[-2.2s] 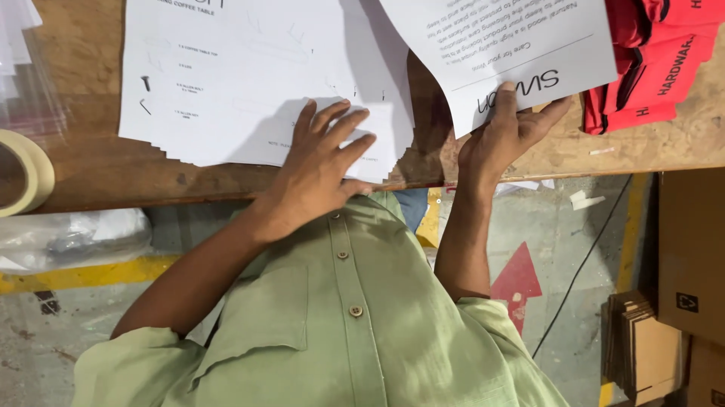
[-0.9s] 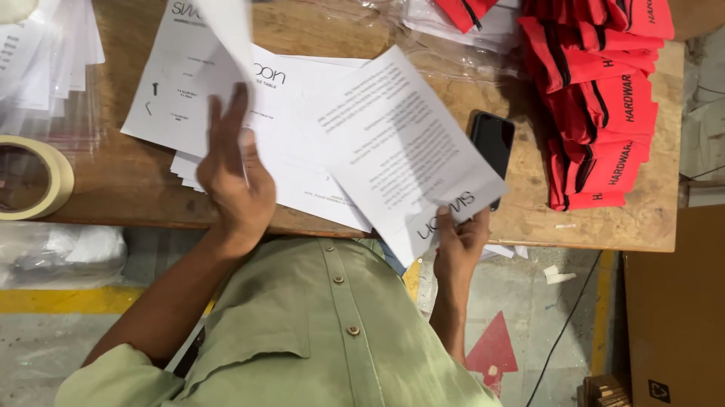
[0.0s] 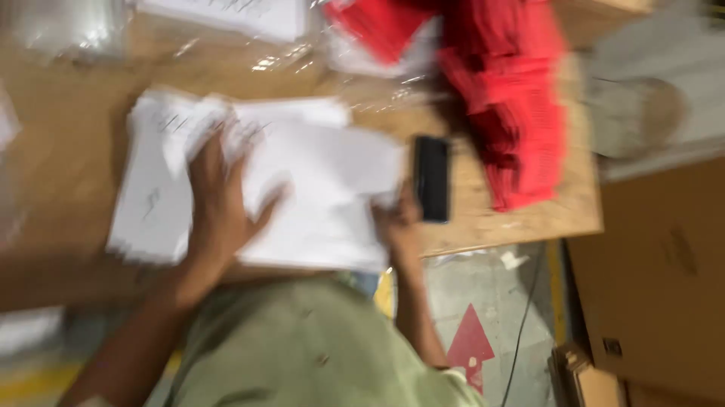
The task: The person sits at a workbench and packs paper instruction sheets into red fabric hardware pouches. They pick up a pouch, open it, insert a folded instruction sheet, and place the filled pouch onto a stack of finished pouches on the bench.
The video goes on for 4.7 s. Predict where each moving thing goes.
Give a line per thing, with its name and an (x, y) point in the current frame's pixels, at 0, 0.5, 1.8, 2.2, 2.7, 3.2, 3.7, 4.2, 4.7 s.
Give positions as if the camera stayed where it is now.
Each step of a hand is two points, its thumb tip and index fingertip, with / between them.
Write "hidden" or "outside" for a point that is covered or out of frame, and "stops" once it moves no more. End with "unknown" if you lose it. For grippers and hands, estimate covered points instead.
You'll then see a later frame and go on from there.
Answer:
Swoon assembly instruction sheet: (297, 194) (277, 216) (293, 199) (293, 167) (247, 183) (225, 194) (228, 199) (250, 207) (251, 203)
left hand: (286, 198)/(262, 146) (203, 169)/(186, 117) (222, 143)/(222, 134) (191, 145)/(194, 133) (156, 151)/(149, 121) (171, 169)/(153, 126) (174, 169)/(158, 129) (188, 174)/(173, 128) (183, 171)/(167, 124)
right hand: (371, 210)/(384, 188) (346, 214)/(372, 175) (366, 255)/(391, 210) (372, 193)/(383, 173) (289, 239)/(261, 205) (262, 254)/(220, 234) (239, 273)/(225, 211) (236, 196)/(256, 143) (309, 286)/(317, 242)

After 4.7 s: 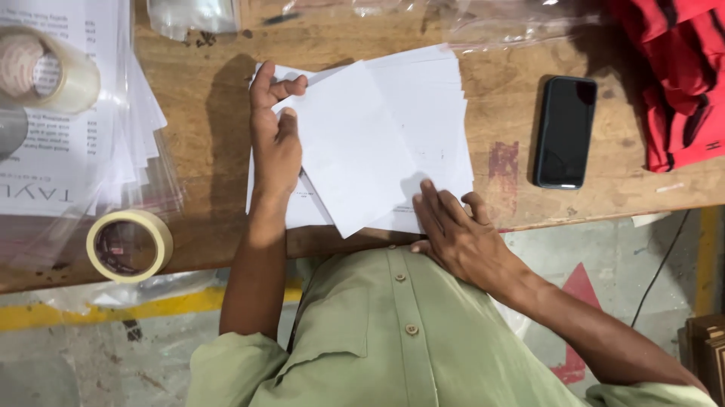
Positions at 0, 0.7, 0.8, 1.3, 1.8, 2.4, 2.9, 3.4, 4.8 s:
Swoon assembly instruction sheet: (351, 147) (385, 88) (371, 87) (364, 94) (353, 112) (355, 112) (354, 107) (350, 106) (353, 123)
left hand: (288, 115)/(272, 64) (360, 123)/(360, 76) (380, 162)/(383, 118) (382, 191)/(375, 166) (375, 192)/(364, 176) (372, 188)/(360, 175) (395, 189)/(379, 156) (395, 164)/(382, 162) (344, 103)/(307, 50)
right hand: (414, 234)/(423, 188) (392, 132)/(382, 127) (395, 126)/(385, 120) (414, 133)/(382, 115) (399, 146)/(374, 132) (399, 145)/(374, 131) (408, 144)/(384, 111) (436, 173)/(416, 136) (344, 81)/(349, 61)

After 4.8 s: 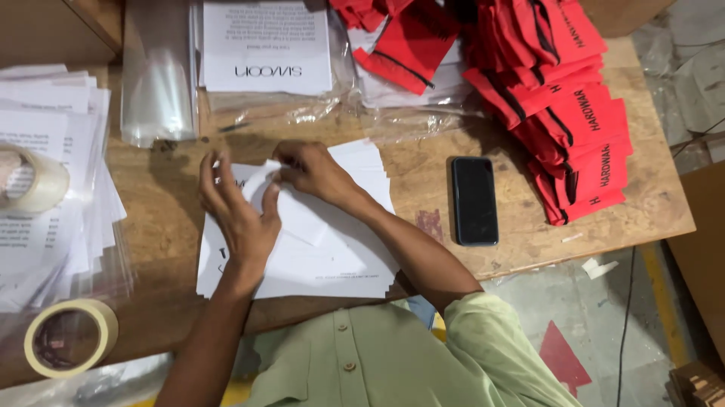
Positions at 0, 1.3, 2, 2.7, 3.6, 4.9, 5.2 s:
Swoon assembly instruction sheet: (289, 206) (319, 216) (396, 180) (370, 211) (409, 167) (366, 205) (366, 202)
red HARDWARE zip pouch: (412, 50) (275, 153) (280, 170) (304, 168) (287, 192) (290, 202) (289, 197)
left hand: (279, 189)/(239, 152) (308, 184)/(306, 169) (332, 189)/(326, 183) (335, 198)/(336, 198) (315, 223)/(308, 210) (329, 228)/(327, 215) (326, 223)/(323, 210)
right hand: (279, 171)/(282, 155) (359, 209)/(372, 143) (412, 198)/(408, 187) (349, 206)/(343, 202) (396, 197)/(398, 186) (378, 225)/(376, 211) (339, 246)/(346, 217)

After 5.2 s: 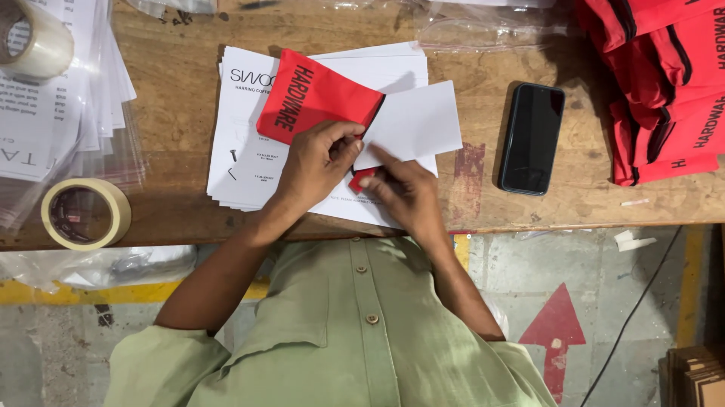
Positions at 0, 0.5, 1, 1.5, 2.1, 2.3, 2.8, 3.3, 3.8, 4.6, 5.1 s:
Swoon assembly instruction sheet: (410, 127) (399, 103) (399, 103) (402, 103) (387, 121) (382, 121) (369, 124) (367, 136) hidden hidden hidden
red HARDWARE zip pouch: (321, 107) (309, 112) (312, 113) (309, 98) (303, 91) (304, 87) (303, 74) (301, 97) (364, 102) (513, 5) outside
left hand: (359, 145)/(358, 129) (359, 147)/(358, 130) (354, 149)/(350, 121) (355, 138)/(357, 110) (367, 144)/(351, 108) (348, 126)/(346, 113) (339, 121)/(336, 111) (350, 123)/(350, 111) (369, 140)/(369, 130) (370, 149)/(373, 135) (373, 151)/(376, 140)
right hand: (371, 173)/(383, 141) (365, 156)/(377, 135) (373, 158)/(367, 141) (376, 145)/(376, 130) (402, 124)/(409, 141) (396, 127)/(401, 146) (383, 133)/(385, 152) (369, 144)/(376, 164) (385, 151)/(386, 137) (528, 81)/(536, 59) outside

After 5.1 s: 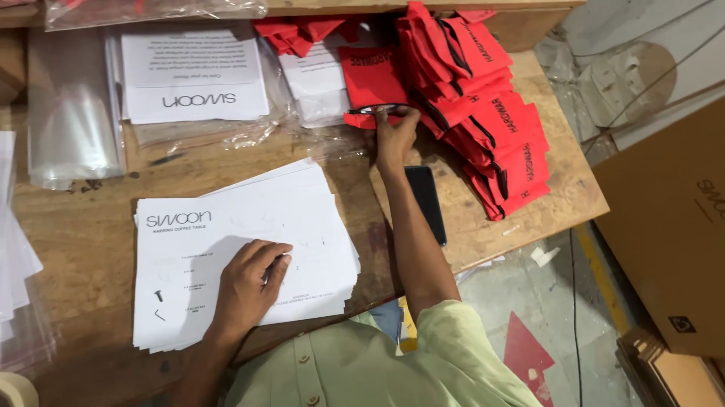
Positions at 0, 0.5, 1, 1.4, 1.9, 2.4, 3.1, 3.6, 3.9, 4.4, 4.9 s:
red HARDWARE zip pouch: (375, 81) (354, 90) stops
red HARDWARE zip pouch: hidden (308, 23) (221, 66) (163, 227) (141, 239) (145, 241) (171, 240) (163, 239) (188, 225) (212, 212) (103, 194)
left hand: (287, 258)/(287, 248) (288, 262)/(288, 253) (260, 251)/(251, 232) (189, 255)/(118, 236) (169, 262)/(151, 250) (174, 267)/(145, 247) (225, 269)/(173, 240) (198, 251)/(183, 240) (212, 243)/(207, 234) outside outside
right hand: (380, 109)/(393, 110) (330, 40)/(343, 33) (289, 88)/(291, 92) (257, 247)/(242, 241) (270, 245)/(273, 201) (267, 243)/(267, 199) (243, 243)/(218, 206) (232, 233)/(227, 213) (235, 233)/(229, 193) (258, 215)/(240, 200) (172, 192)/(146, 163)

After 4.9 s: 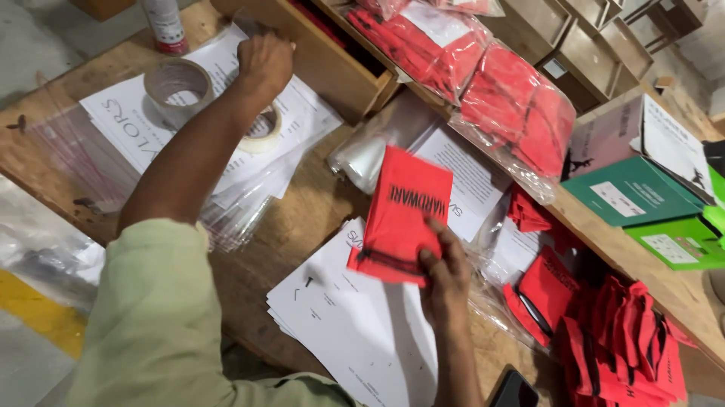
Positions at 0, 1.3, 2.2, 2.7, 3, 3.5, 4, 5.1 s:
red HARDWARE zip pouch: (404, 215) (341, 42) hidden hidden hidden hidden hidden hidden
wooden drawer: (304, 59) (285, 29) (272, 22) (334, 80) hidden hidden hidden hidden
Swoon assembly instruction sheet: (362, 322) (362, 322) (362, 322) (362, 322) (362, 322) (362, 322) (367, 345) (362, 339)
left hand: (291, 44)/(280, 51) (279, 52)/(266, 49) (276, 63)/(262, 62) (300, 61)/(289, 56) unknown
right hand: (424, 248)/(431, 219) (340, 107)/(348, 95) (302, 86)/(334, 66) (388, 319)/(395, 288) outside/(457, 399) (423, 406)/(470, 386) (448, 389)/(458, 386) (448, 393)/(459, 373)

